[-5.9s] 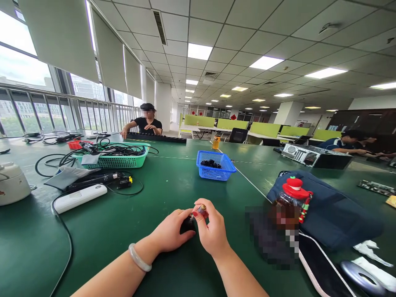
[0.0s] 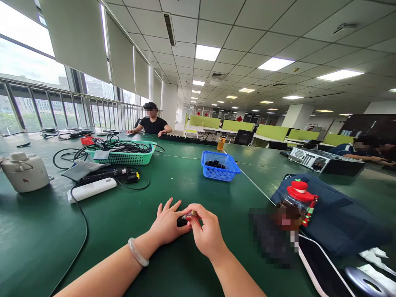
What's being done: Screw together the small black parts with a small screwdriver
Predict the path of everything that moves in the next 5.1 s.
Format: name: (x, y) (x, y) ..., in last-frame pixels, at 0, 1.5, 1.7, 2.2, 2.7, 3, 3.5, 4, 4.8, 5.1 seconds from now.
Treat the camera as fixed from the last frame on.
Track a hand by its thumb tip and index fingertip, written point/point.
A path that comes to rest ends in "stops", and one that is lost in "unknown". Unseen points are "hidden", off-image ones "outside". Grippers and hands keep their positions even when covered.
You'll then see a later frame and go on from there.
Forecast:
small clear-handled screwdriver: (189, 215) (191, 211) (192, 210) (188, 213) hidden hidden hidden hidden (175, 237) (179, 234)
left hand: (189, 227)/(188, 214) (187, 225)/(189, 216) (184, 224)/(189, 217) (185, 220)/(188, 222) (184, 223)/(192, 221) (182, 219)/(192, 213) (181, 220)/(192, 214) (184, 222)/(193, 214) (181, 221)/(189, 213) (180, 221)/(188, 211)
right hand: (191, 215)/(183, 215) (194, 212)/(184, 207) (195, 210)/(187, 206) (190, 215)/(181, 209) (184, 226)/(170, 228) (172, 240)/(163, 249) (168, 243)/(157, 251) (164, 247)/(153, 251) (156, 251)/(165, 252) (163, 236)/(172, 247)

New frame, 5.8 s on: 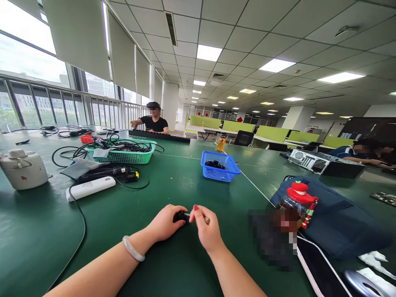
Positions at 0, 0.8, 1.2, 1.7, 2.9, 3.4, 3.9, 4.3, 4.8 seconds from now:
small clear-handled screwdriver: (198, 217) (200, 211) (199, 213) (170, 244) (169, 242) (202, 213) (184, 229) (183, 228) (201, 213)
right hand: (194, 206)/(192, 224) (202, 199)/(197, 210) (201, 200)/(198, 214) (163, 240)/(168, 244) (164, 235)/(168, 241) (204, 198)/(197, 216) (177, 221)/(179, 233) (177, 218)/(181, 231) (199, 201)/(197, 219)

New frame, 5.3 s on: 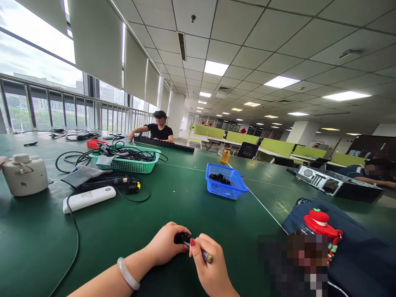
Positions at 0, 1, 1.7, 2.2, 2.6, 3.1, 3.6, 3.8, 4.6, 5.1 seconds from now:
small clear-handled screwdriver: (199, 252) (206, 244) (209, 233) (213, 229) (212, 225) (202, 235) (200, 235) (197, 236) (209, 231) (211, 228)
black plastic base part: (181, 238) (182, 238) (183, 239) (184, 241) (183, 240) (182, 242) (184, 245) (185, 245) (185, 244) (184, 247)
small black component: hidden hidden (187, 231) (195, 239) stops
left hand: (188, 248)/(191, 236) (186, 250)/(191, 229) (186, 250)/(191, 222) (186, 250)/(190, 216) (186, 250)/(191, 219) (185, 254)/(195, 226) (187, 257)/(196, 231) (188, 256)/(197, 231) (189, 252)/(199, 233) (181, 231)/(184, 231)
right hand: (193, 240)/(194, 262) (201, 232)/(199, 251) (209, 224)/(203, 232) (214, 221)/(213, 227) (216, 225)/(211, 222) (206, 230)/(201, 229) (204, 233)/(198, 225) (202, 233)/(196, 227) (219, 228)/(213, 224) (217, 225)/(214, 222)

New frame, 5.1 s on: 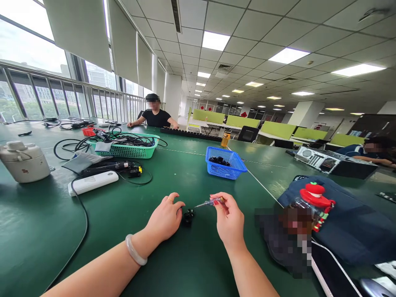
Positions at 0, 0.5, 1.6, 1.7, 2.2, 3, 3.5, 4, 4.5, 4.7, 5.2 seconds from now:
black plastic base part: (185, 220) hidden (123, 182) (122, 182) (115, 185) (116, 186) stops
small black component: (190, 214) hidden hidden hidden (114, 178) (115, 180) (115, 181) hidden hidden hidden hidden
left hand: (181, 207)/(185, 207) (191, 226)/(199, 216) (124, 183)/(127, 177) (125, 181)/(126, 177) (108, 177)/(113, 174) (109, 185)/(118, 180) (110, 177)/(116, 174) (114, 174)/(113, 176) (121, 175)/(116, 180) stops

